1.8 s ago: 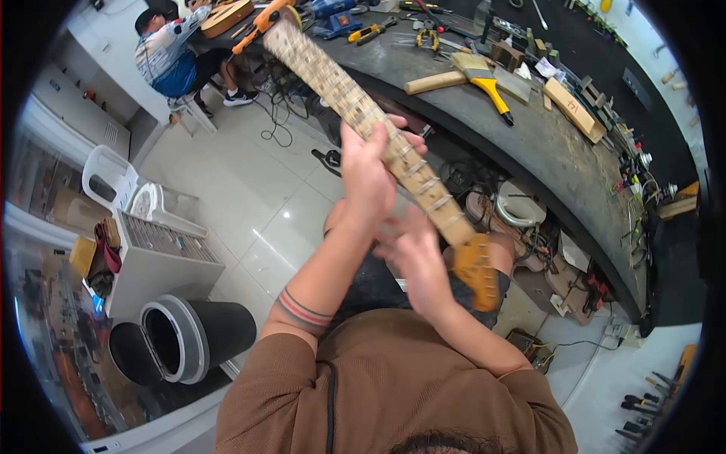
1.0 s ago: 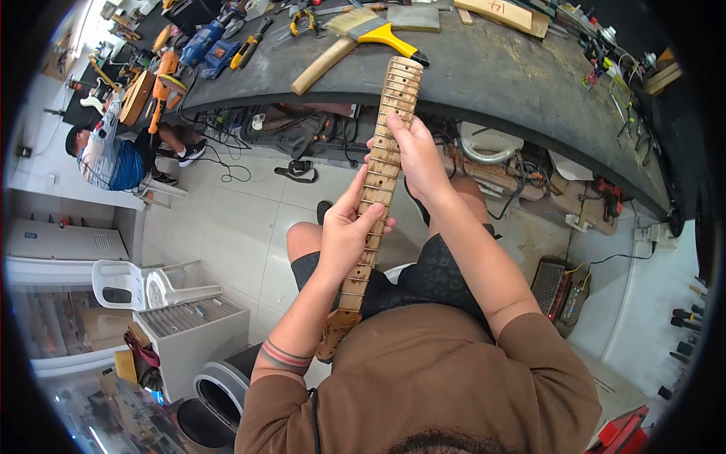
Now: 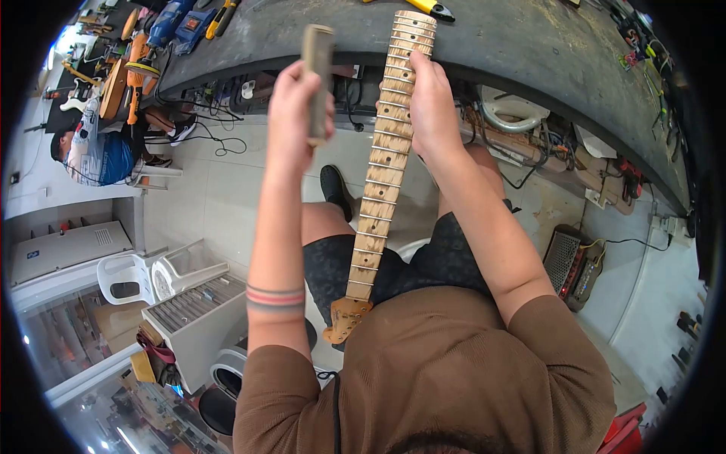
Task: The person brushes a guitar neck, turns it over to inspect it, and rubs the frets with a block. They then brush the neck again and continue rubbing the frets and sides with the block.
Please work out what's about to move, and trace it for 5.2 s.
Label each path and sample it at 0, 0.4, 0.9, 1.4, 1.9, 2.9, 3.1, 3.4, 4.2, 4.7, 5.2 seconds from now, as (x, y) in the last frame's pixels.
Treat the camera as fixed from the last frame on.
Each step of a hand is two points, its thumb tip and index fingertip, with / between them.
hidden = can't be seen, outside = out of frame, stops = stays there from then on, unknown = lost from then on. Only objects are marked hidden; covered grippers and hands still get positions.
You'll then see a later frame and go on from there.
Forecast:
maple guitar neck: (386, 168) (388, 164) (393, 154) (399, 145) (400, 143) (382, 207) (380, 208) (380, 209) (437, 175) (455, 191) (382, 233)
wooden fret filing block: (316, 83) (369, 96) (375, 60) (372, 62) (371, 53) (348, 187) (345, 237) (348, 214) (338, 1) (316, 24) (316, 24)
left hand: (311, 70)/(317, 66) (385, 99)/(358, 64) (397, 70)/(371, 31) (402, 67)/(378, 25) (405, 58)/(381, 19) (368, 211)/(344, 171) (364, 239)/(342, 205) (370, 236)/(345, 198) (345, 17)/outside (377, 127)/(373, 110) (369, 276)/(360, 229)
right hand: (423, 44)/(397, 57) (415, 43)/(401, 60) (419, 45)/(407, 70) (420, 45)/(406, 68) (419, 47)/(407, 71) (421, 49)/(407, 73) (422, 48)/(407, 70) (421, 50)/(407, 70) (481, 59)/(439, 73) (514, 79)/(468, 95) (447, 116)/(462, 44)

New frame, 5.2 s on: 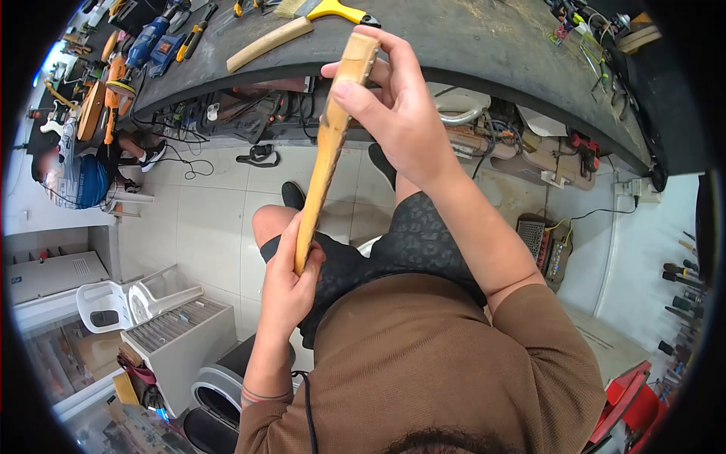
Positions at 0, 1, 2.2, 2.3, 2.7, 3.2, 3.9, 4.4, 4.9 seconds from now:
maple guitar neck: (315, 195) (309, 225) (250, 256) (242, 260) (238, 268) (231, 262) (233, 289) (247, 268) (292, 166)
left hand: (317, 251)/(305, 206) (301, 276)/(292, 231) (224, 281)/(220, 247) (227, 283)/(238, 257) (223, 298)/(243, 280) (203, 303)/(203, 275) (221, 299)/(208, 285) (206, 284)/(200, 248) (253, 212)/(244, 185)
right hand: (340, 81)/(361, 36) (352, 150)/(380, 55) (494, 89)/(444, 68) (510, 92)/(456, 65) (546, 93)/(476, 58) (561, 87)/(496, 60) (325, 278)/(276, 247) (328, 258)/(309, 225) (393, 180)/(345, 201)

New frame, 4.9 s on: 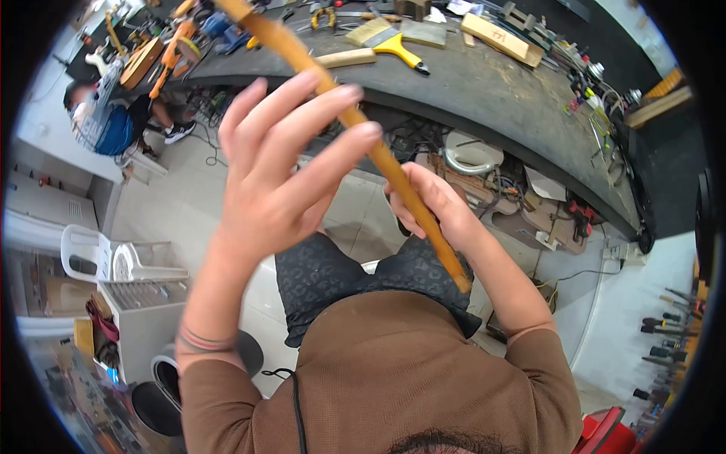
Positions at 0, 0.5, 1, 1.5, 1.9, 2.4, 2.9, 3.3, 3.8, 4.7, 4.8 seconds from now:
maple guitar neck: (372, 142) (454, 98) (447, 109) (440, 130) (435, 128) (433, 132) (433, 134) (458, 140) (460, 135) (459, 145) (458, 146)
yellow-handled paintbrush: (390, 44) (390, 44) (390, 44) (390, 44) (390, 44) (390, 44) (390, 44) (394, 43) (401, 14) (462, 66) (442, 55)
left hand: (337, 162)/(356, 131) (419, 241)/(411, 212) (405, 241)/(402, 223) (372, 198)/(402, 209) (375, 186)/(413, 201) (405, 209)/(402, 185) (403, 212)/(401, 188) (390, 58)/(408, 44) (426, 9)/outside (485, 47)/(483, 44) (472, 56)/(470, 53)
right hand: (434, 171)/(388, 190) (486, 110)/(419, 105) (440, 130)/(438, 116) (442, 141)/(446, 131) (419, 129)/(431, 119) (445, 107)/(431, 111) (458, 113)/(429, 112) (447, 150)/(443, 148) (448, 157)/(446, 155) stops

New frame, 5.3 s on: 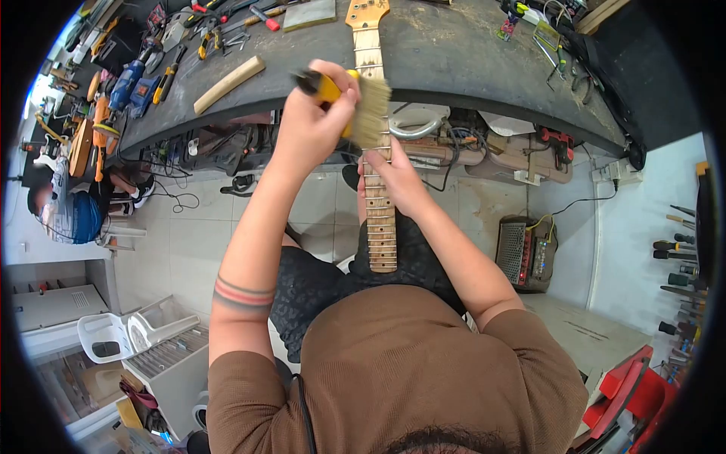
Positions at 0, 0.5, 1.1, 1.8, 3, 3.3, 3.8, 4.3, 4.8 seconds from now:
maple guitar neck: (374, 136) (374, 134) (377, 144) (377, 152) (374, 146) stops
yellow-handled paintbrush: (344, 100) (327, 92) (316, 190) (327, 258) (299, 265) (309, 257) (342, 233) (301, 158) (353, 116)
left hand: (340, 86)/(337, 79) (336, 93)/(330, 89) (335, 209)/(332, 211) (339, 277)/(340, 281) (298, 297)/(298, 292) (315, 290)/(314, 286) (322, 257)/(315, 255) (317, 180)/(312, 183) (334, 103)/(329, 97)
right hand: (367, 148)/(366, 141) (413, 124)/(362, 140) (406, 127)/(360, 137) (373, 136)/(368, 144) (370, 135)/(366, 144) (369, 136)/(366, 143) (393, 126)/(354, 143) (392, 134)/(356, 152) (392, 144)/(356, 163)

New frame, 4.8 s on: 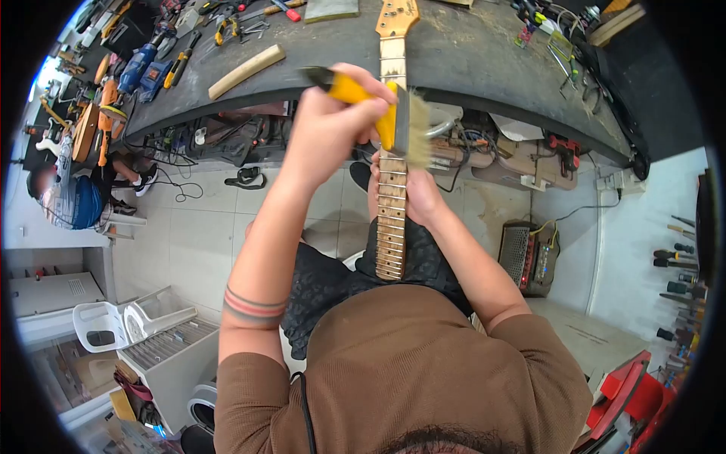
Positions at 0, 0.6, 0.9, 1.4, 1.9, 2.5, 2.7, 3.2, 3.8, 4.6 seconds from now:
maple guitar neck: (394, 142) (388, 107) (378, 85) (378, 80) (380, 50) (369, 3) (370, 6) (367, 12) (365, 15) (362, 16)
wooden fret filing block: (246, 70) (246, 70) (251, 66) (226, 68) (315, 213) (328, 105) (332, 99) (324, 102) (317, 103) (339, 56)
yellow-handled paintbrush: (380, 109) (175, 76) (191, 75) stops
left hand: (367, 93)/(362, 87) (188, 64)/(189, 55) (245, 59)/(244, 45) (231, 73)/(230, 69) (320, 196)/(320, 191) (357, 89)/(335, 90) (359, 86)/(341, 85) (343, 87)/(333, 79) (332, 88)/(318, 72) (361, 52)/(337, 24)
right hand: (412, 140)/(375, 157) (385, 136)/(380, 135) (376, 87)/(369, 98) (375, 77)/(368, 90) (374, 47)/(369, 66) outside outside outside stops

